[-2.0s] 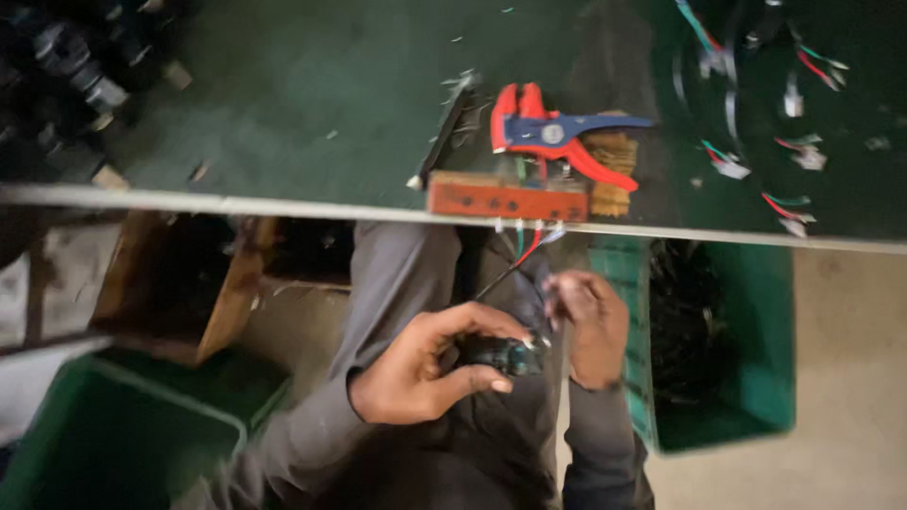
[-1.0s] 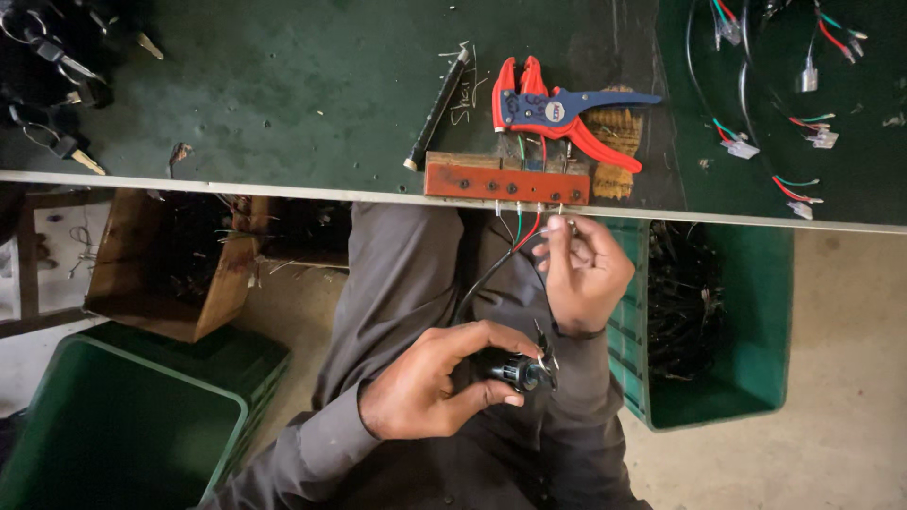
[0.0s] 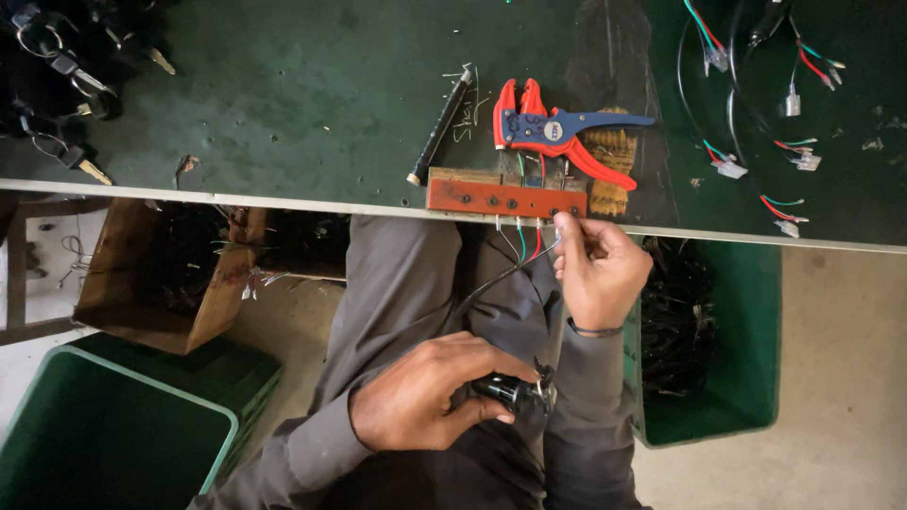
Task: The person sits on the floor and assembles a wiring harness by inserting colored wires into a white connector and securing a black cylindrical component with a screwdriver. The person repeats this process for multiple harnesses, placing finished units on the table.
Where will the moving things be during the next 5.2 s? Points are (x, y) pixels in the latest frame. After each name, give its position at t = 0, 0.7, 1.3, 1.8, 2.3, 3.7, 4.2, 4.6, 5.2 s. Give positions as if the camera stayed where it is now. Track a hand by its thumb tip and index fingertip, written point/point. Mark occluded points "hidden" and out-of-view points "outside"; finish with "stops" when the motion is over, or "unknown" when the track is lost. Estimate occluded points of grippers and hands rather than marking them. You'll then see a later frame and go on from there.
black ignition switch with wire harness: (505, 390) (506, 386) (506, 384) (507, 370) (538, 363) (721, 77) stops
black ignition switch with wire harness: hidden hidden hidden hidden hidden hidden (435, 328) (471, 321) (479, 317)
left hand: (504, 426)/(533, 377) (501, 421)/(532, 375) (503, 420)/(531, 372) (502, 396)/(530, 353) (519, 389)/(544, 344) unknown
right hand: (562, 220)/(564, 225) (542, 240)/(543, 236) (543, 237)/(537, 235) (560, 291)/(554, 280) (562, 349)/(559, 371) (539, 324)/(539, 309) (588, 319)/(553, 327) (521, 347)/(516, 324) (535, 336)/(533, 326)

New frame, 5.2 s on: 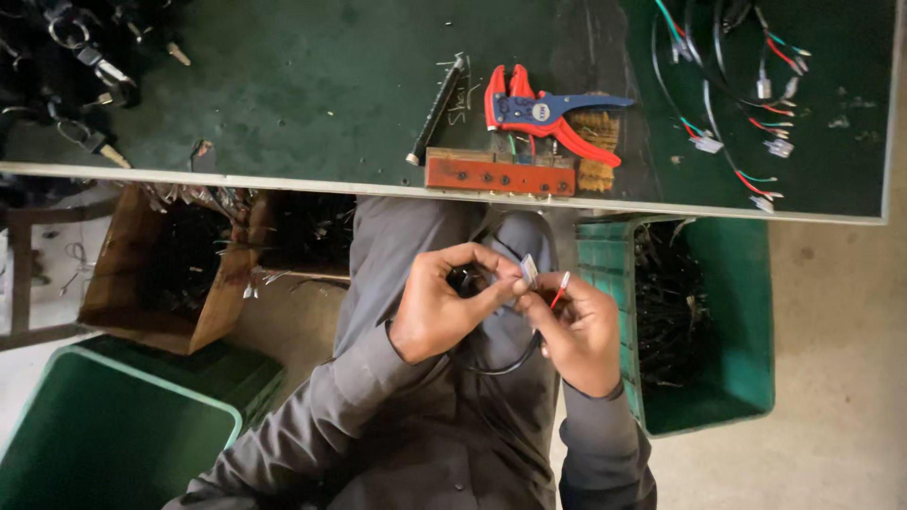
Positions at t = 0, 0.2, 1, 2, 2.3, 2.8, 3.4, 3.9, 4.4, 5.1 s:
black ignition switch with wire harness: (473, 282) (473, 273) (453, 241) (448, 234) (456, 238) (457, 236) (455, 231) (467, 224) (471, 229) (505, 314)
left hand: (513, 283)/(511, 276) (518, 272)/(513, 270) (483, 226)/(483, 233) (482, 216)/(484, 222) (488, 222)/(491, 241) (490, 220)/(491, 236) (490, 210)/(490, 227) (500, 209)/(495, 229) (497, 207)/(493, 216) (513, 341)/(519, 300)
right hand: (526, 300)/(525, 292) (518, 282)/(517, 279) (509, 227)/(517, 233) (513, 218)/(519, 211) (518, 219)/(521, 224) (514, 212)/(516, 215) (535, 214)/(543, 214) (545, 212)/(543, 209) (507, 225)/(498, 220) (552, 228)/(525, 238)

